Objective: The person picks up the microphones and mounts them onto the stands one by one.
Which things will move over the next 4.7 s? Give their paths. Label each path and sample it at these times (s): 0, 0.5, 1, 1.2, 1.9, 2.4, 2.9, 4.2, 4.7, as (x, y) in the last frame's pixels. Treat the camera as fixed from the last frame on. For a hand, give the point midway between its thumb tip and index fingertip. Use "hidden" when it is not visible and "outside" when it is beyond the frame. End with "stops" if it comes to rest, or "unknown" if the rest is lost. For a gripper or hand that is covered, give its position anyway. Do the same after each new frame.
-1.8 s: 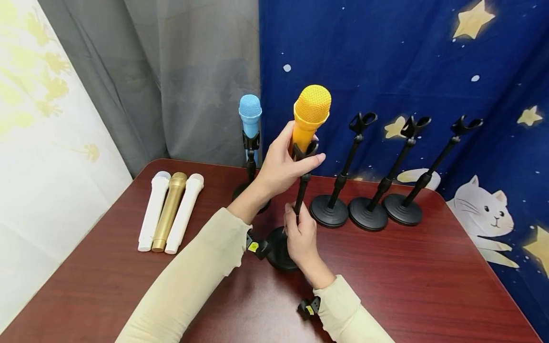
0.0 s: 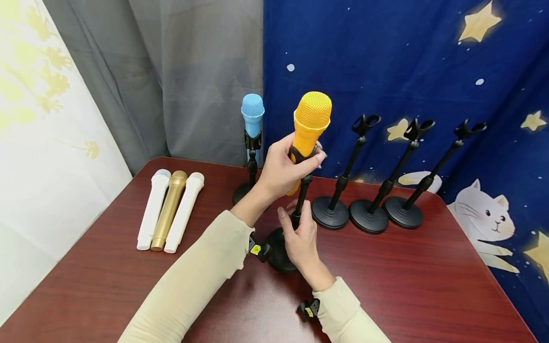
left hand: (315, 152) (318, 159) (315, 153) (303, 153) (274, 185) (288, 209) (300, 219) stops
right hand: (279, 208) (279, 208) (278, 209) (277, 206) (279, 249) (282, 253) stops

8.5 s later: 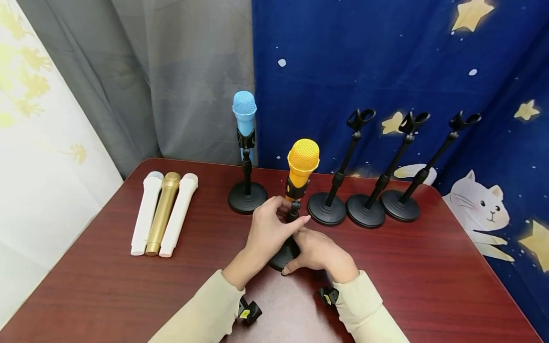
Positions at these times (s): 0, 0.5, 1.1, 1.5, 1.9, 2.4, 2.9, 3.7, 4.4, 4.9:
yellow microphone: (298, 176) (298, 176) (298, 176) (298, 176) (298, 176) (298, 176) (298, 176) (299, 177) (299, 170) (297, 160)
black microphone stand: (293, 219) (293, 220) (293, 220) (292, 219) (292, 220) (292, 220) (292, 219) (291, 221) (292, 213) (291, 201)
left hand: (297, 214) (296, 217) (301, 219) (300, 216) (301, 215) (300, 221) (296, 216) (275, 260) (276, 252) (276, 241)
right hand: (280, 250) (280, 253) (279, 251) (279, 249) (280, 249) (279, 250) (279, 251) (281, 255) (279, 247) (280, 238)

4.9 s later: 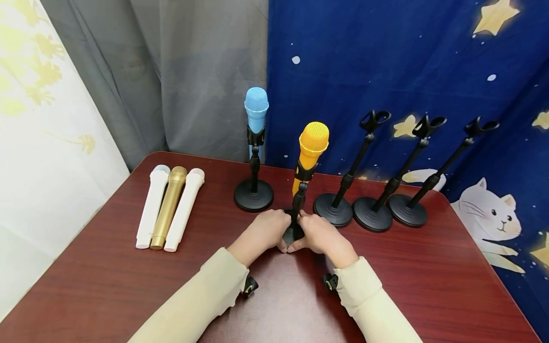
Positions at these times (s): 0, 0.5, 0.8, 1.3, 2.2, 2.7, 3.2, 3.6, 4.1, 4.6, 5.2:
yellow microphone: (307, 160) (306, 148) (306, 143) (304, 138) stops
black microphone stand: (298, 201) (297, 189) (297, 184) (299, 178) (305, 187) stops
cream white microphone: (184, 208) (184, 208) (184, 208) (184, 208) (184, 208) (184, 208) (185, 208) (189, 209) (193, 208) (197, 208) (201, 199)
left hand: (282, 241) (282, 227) (282, 221) (282, 216) (259, 196) (188, 197) (182, 200) (187, 200) (191, 209) (196, 210) (198, 198)
right hand: (286, 238) (287, 225) (286, 220) (286, 212) (304, 197) (362, 163) (358, 166) (347, 167) (335, 170) (335, 179) (334, 188)

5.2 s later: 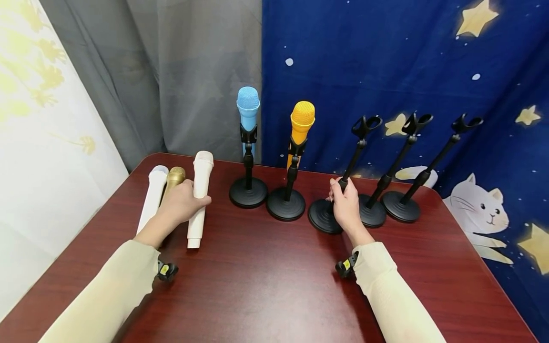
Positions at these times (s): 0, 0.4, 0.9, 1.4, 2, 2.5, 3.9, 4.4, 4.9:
cream white microphone: (199, 197) (208, 186) (225, 171) (252, 160) (272, 148) (278, 141) (293, 129) (305, 135) (303, 138)
black microphone stand: (343, 183) (341, 191) (336, 202) (327, 211) (316, 217) (303, 217) (289, 216) stops
left hand: (196, 196) (201, 183) (221, 171) (248, 161) (270, 152) (286, 146) (311, 133) (319, 133) (320, 134)
right hand: (327, 185) (325, 191) (320, 202) (312, 209) (301, 215) (285, 216) (272, 215) stops

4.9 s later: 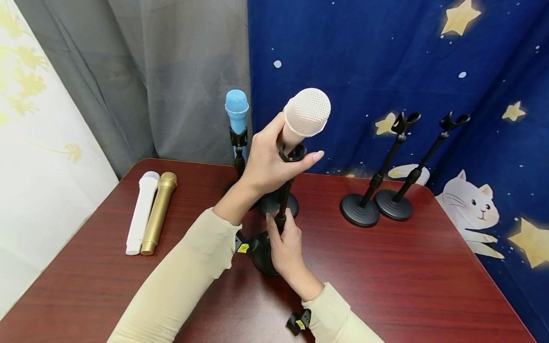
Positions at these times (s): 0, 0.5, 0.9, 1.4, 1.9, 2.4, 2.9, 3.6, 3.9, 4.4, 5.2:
left hand: (308, 135) (307, 140) (305, 143) (302, 149) (287, 151) (270, 194) (282, 223) stops
right hand: (263, 218) (264, 218) (264, 218) (264, 218) (258, 228) (265, 256) stops

